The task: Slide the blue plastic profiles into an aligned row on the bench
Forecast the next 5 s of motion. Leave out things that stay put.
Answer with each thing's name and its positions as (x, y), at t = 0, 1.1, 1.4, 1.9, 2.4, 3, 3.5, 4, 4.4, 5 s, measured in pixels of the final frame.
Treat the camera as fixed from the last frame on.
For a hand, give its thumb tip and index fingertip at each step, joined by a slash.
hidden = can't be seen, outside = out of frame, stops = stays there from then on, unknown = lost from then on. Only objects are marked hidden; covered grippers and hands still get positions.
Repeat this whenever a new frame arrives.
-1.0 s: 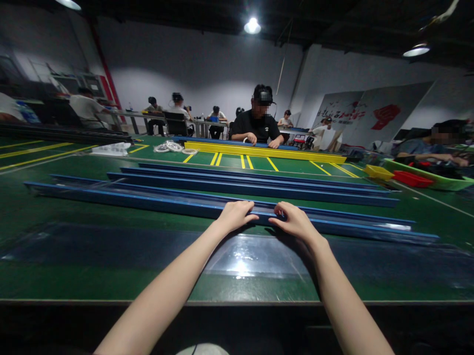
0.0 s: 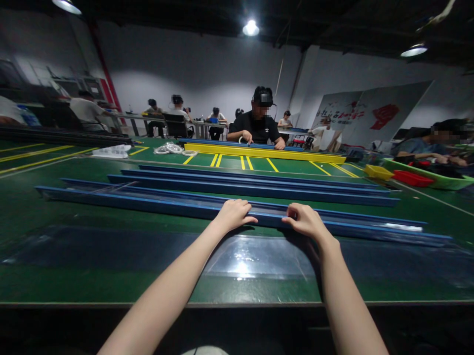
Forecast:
long blue plastic channel profile: (249, 213) (253, 214) (258, 215) stops
right hand: (284, 218)/(289, 219) (282, 218)/(287, 219) (284, 218)/(290, 220) (276, 222)/(276, 216) (277, 222)/(274, 215) (275, 218)/(276, 217) (275, 218)/(279, 218) (275, 217)/(279, 219) (275, 218)/(278, 218) (267, 217)/(269, 218)

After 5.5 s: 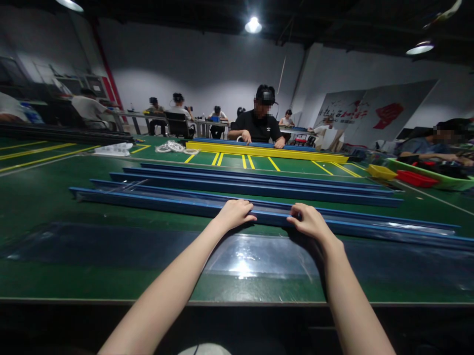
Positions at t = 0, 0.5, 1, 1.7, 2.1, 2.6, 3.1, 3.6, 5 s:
long blue plastic channel profile: (283, 217) (283, 217) (284, 216) (293, 216) (291, 216) (291, 217) (291, 217) (293, 217) (304, 219)
right hand: (288, 218)/(292, 219) (278, 217)/(286, 218) (277, 216)/(282, 217) (281, 217)/(285, 218) (273, 219)/(271, 215) (273, 218)/(270, 212) (273, 218)/(273, 213) (274, 217)/(276, 217) (289, 218)/(292, 218)

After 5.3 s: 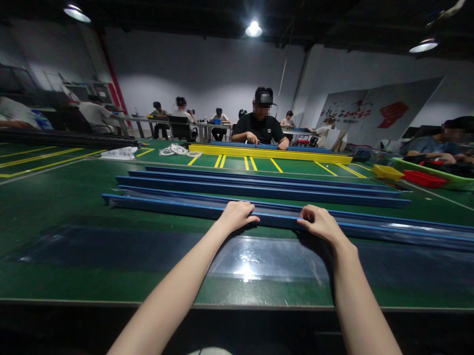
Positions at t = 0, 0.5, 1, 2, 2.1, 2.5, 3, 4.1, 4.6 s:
long blue plastic channel profile: (319, 221) (319, 221) (328, 223) stops
right hand: (298, 219)/(303, 221) (277, 218)/(281, 220) (289, 219)/(294, 222) (281, 223)/(276, 215) (281, 222)/(277, 214) (281, 221)/(277, 214) (281, 221)/(278, 217) (280, 221)/(281, 219) (274, 219)/(276, 220)

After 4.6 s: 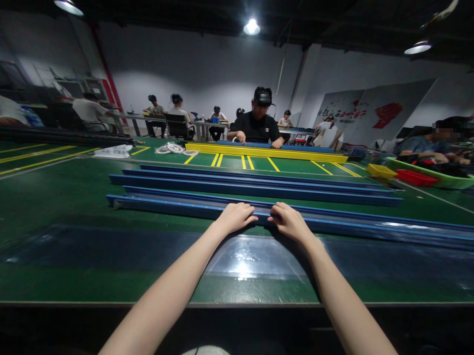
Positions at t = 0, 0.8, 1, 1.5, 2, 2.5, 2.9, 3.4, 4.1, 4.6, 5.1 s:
long blue plastic channel profile: (325, 223) (342, 226) stops
right hand: (270, 218)/(272, 219) (290, 221)/(295, 221) (288, 220)/(295, 222) (272, 223)/(277, 220) (271, 221)/(272, 214) (271, 220)/(273, 218) (271, 220)/(275, 220) (271, 221)/(275, 221) (273, 222)/(275, 221) (272, 221)/(275, 221) (270, 220)/(274, 222)

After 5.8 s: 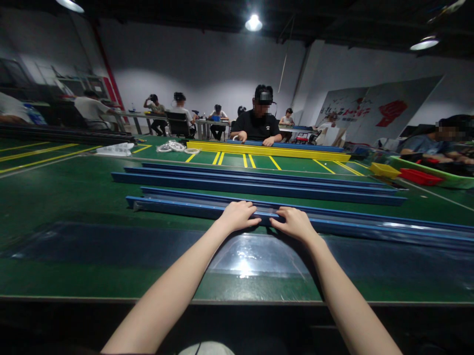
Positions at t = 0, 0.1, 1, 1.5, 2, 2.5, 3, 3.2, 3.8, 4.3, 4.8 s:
left hand: (261, 220)/(252, 215) (260, 220)/(253, 215) (260, 220)/(252, 215) (253, 221)/(247, 215) (231, 219)/(229, 213) (220, 215)/(218, 210) (221, 212)/(215, 208) stops
right hand: (270, 218)/(276, 222) (271, 218)/(275, 222) (271, 218)/(275, 221) (269, 218)/(276, 222) (258, 215)/(265, 221) (248, 220)/(253, 219) (247, 216)/(250, 213) stops

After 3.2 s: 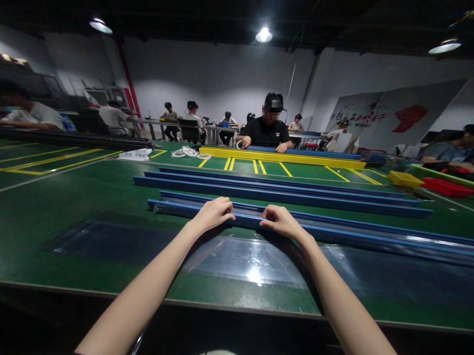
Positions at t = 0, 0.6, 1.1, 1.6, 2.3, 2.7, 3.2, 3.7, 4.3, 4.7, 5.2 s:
long blue plastic channel profile: (364, 236) (363, 236) (361, 236) (361, 237) (362, 238) (362, 235) (368, 237) (368, 238) (372, 239) stops
right hand: (260, 223)/(264, 221) (260, 222)/(265, 222) (262, 222)/(264, 221) (261, 223)/(264, 221) (257, 224)/(257, 220) (257, 222)/(259, 225) (268, 226)/(270, 231) (252, 225)/(252, 223) (264, 228)/(270, 232) (260, 228)/(262, 227) (258, 228)/(262, 228)

